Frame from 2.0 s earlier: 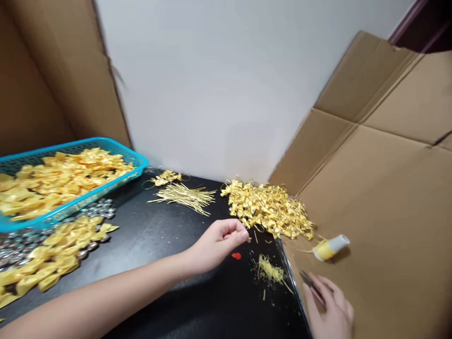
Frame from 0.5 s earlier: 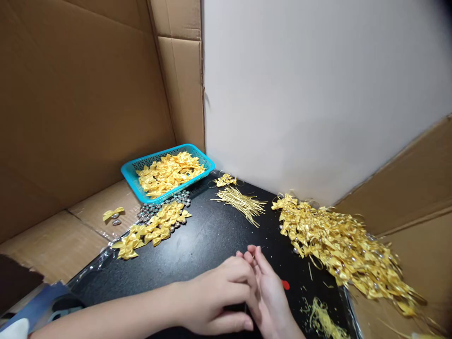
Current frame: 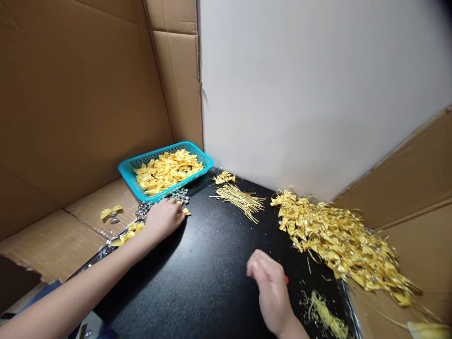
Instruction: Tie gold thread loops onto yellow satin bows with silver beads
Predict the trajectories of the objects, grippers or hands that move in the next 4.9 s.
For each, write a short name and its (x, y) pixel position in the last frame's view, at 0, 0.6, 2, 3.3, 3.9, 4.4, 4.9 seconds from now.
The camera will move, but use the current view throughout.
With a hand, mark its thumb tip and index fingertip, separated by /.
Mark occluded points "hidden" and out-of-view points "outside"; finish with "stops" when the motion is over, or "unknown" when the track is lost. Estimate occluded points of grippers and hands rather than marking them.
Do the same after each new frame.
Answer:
yellow satin bow: (185, 212) (237, 229) (252, 241) (253, 244) (255, 244) (257, 250) (250, 247)
needle with yellow thread: hidden (250, 280) (254, 252) hidden (256, 256) (262, 253) (270, 246)
left hand: (186, 213)/(181, 218) (236, 228)/(230, 226) (250, 245)/(257, 238) (251, 250)/(259, 244) (254, 253)/(258, 245) (256, 257)/(262, 251) (250, 253)/(260, 251)
right hand: (253, 258)/(247, 282) (253, 261)/(254, 283) (255, 254)/(257, 271) (253, 251)/(251, 268) (260, 253)/(258, 247) (269, 247)/(265, 250) (284, 243)/(283, 247)

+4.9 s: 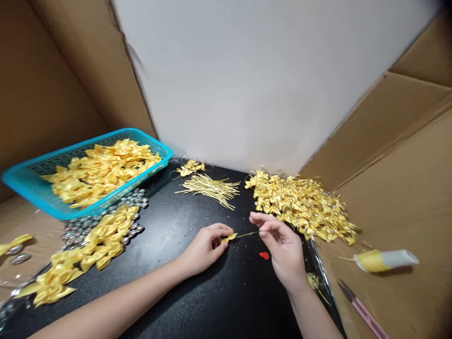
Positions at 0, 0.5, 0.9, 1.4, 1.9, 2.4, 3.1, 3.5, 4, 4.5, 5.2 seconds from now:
yellow satin bow: (228, 238) (219, 238) (220, 239) (217, 260) (225, 275) (225, 273) (217, 257) (222, 243) (222, 246) (224, 242) (232, 228)
silver bead: hidden (161, 228) (185, 227) (216, 226) (219, 229) (226, 227) hidden hidden (225, 242) (224, 238) hidden
needle with yellow thread: (247, 234) (224, 240) (222, 239) (219, 238) (224, 240) (230, 244) (223, 228) (229, 231) (231, 232) (237, 233) hidden
left hand: (229, 244)/(240, 238) (164, 232)/(168, 227) (152, 230)/(151, 231) (217, 227)/(222, 222) (214, 234)/(220, 224) (227, 228)/(226, 228) (223, 207)/(220, 211) (233, 222)/(231, 226) (217, 246)/(223, 235) (220, 239)/(221, 244) (231, 221)/(228, 227)
right hand: (261, 228)/(260, 232) (225, 238)/(226, 238) (218, 240)/(219, 242) (219, 235)/(220, 241) (220, 234)/(221, 242) (222, 233)/(225, 235) (216, 260)/(215, 255) (221, 250)/(220, 234) (236, 226)/(229, 230) (239, 220)/(237, 221) (236, 220)/(234, 221)

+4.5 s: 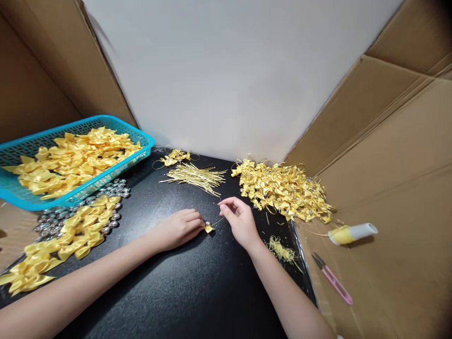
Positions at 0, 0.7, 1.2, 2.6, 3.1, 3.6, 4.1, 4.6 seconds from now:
yellow satin bow: (208, 227) (214, 213) (217, 207) (217, 211) (217, 211) (216, 208) stops
left hand: (204, 225)/(205, 229) (212, 207)/(211, 213) (218, 210)/(214, 213) (215, 212)/(212, 214) (214, 214)/(214, 217) (214, 213)/(215, 215) (211, 211)/(211, 212) (211, 209)/(209, 211)
right hand: (220, 205)/(219, 207) (218, 206)/(216, 207) (222, 203)/(219, 202) (221, 214)/(224, 225) (220, 214)/(223, 225) (220, 212)/(220, 223) (217, 213)/(216, 224) (222, 214)/(219, 224)

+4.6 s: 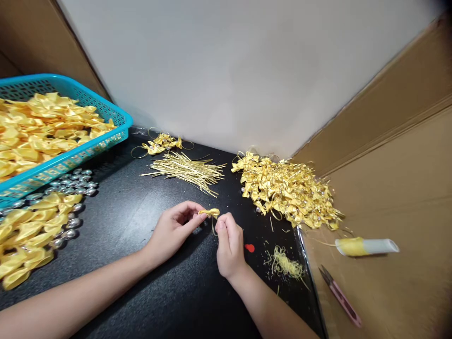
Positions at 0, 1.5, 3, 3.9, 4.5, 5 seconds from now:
needle with yellow thread: (213, 227) (213, 224) (212, 224) (212, 222) (212, 220) (206, 215)
left hand: (206, 215)/(204, 216) (208, 219)/(206, 221) (206, 224)/(208, 227) stops
right hand: (220, 222)/(216, 234) (216, 227)/(216, 242) (217, 230)/(214, 245) (217, 229)/(215, 243) (214, 229)/(213, 231) (210, 221)/(213, 217)

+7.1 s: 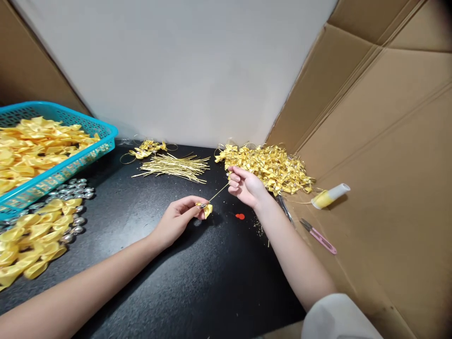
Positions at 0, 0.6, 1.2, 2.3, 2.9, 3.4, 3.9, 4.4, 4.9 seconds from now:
yellow satin bow: (205, 209) (205, 214) (209, 218) (206, 233) stops
silver bead: (202, 206) (205, 213) (207, 220) hidden (204, 234) stops
needle with yellow thread: (219, 192) (219, 196) (220, 198) (206, 201) stops
gold thread strand: hidden hidden hidden hidden (189, 182) (203, 196) (208, 209) (206, 217) (206, 220)
left hand: (205, 206)/(207, 206) (212, 222)/(209, 214) (212, 221)/(212, 216) (210, 247)/(207, 230) (176, 185)/(173, 194) (197, 193)/(200, 198) (203, 210)/(204, 207) (202, 213)/(202, 212) (203, 217)/(204, 216)
right hand: (229, 166)/(230, 169) (226, 170)/(227, 173) (226, 172)/(228, 174) (194, 184)/(194, 181) (204, 179)/(202, 183) (212, 201)/(210, 202) (214, 210)/(218, 209) (210, 212)/(219, 212) (213, 212)/(218, 212)

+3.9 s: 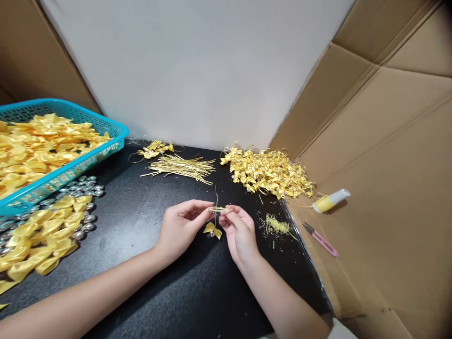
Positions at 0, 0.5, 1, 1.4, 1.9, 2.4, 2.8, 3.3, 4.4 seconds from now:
yellow satin bow: (213, 231) (213, 231) (213, 231) (213, 231) (213, 231) (213, 231) (213, 231) (214, 230) (218, 219)
gold thread strand: (218, 209) (217, 217) (216, 219) (228, 225) (220, 230) (219, 225) (218, 229) (218, 228) (221, 223)
left hand: (214, 210)/(213, 207) (212, 213)/(212, 212) (213, 216)/(215, 216) (216, 222)/(219, 217) (218, 217)/(218, 226) (214, 216)/(213, 225) (216, 221)/(212, 231) (209, 222)/(211, 220) (217, 217)/(217, 220)
right hand: (224, 210)/(227, 209) (222, 211)/(228, 212) (225, 212)/(227, 213) (225, 211)/(228, 213) (219, 217)/(223, 217) (224, 216)/(220, 217) (220, 222)/(220, 225) (222, 223)/(221, 231) (224, 219)/(220, 224)

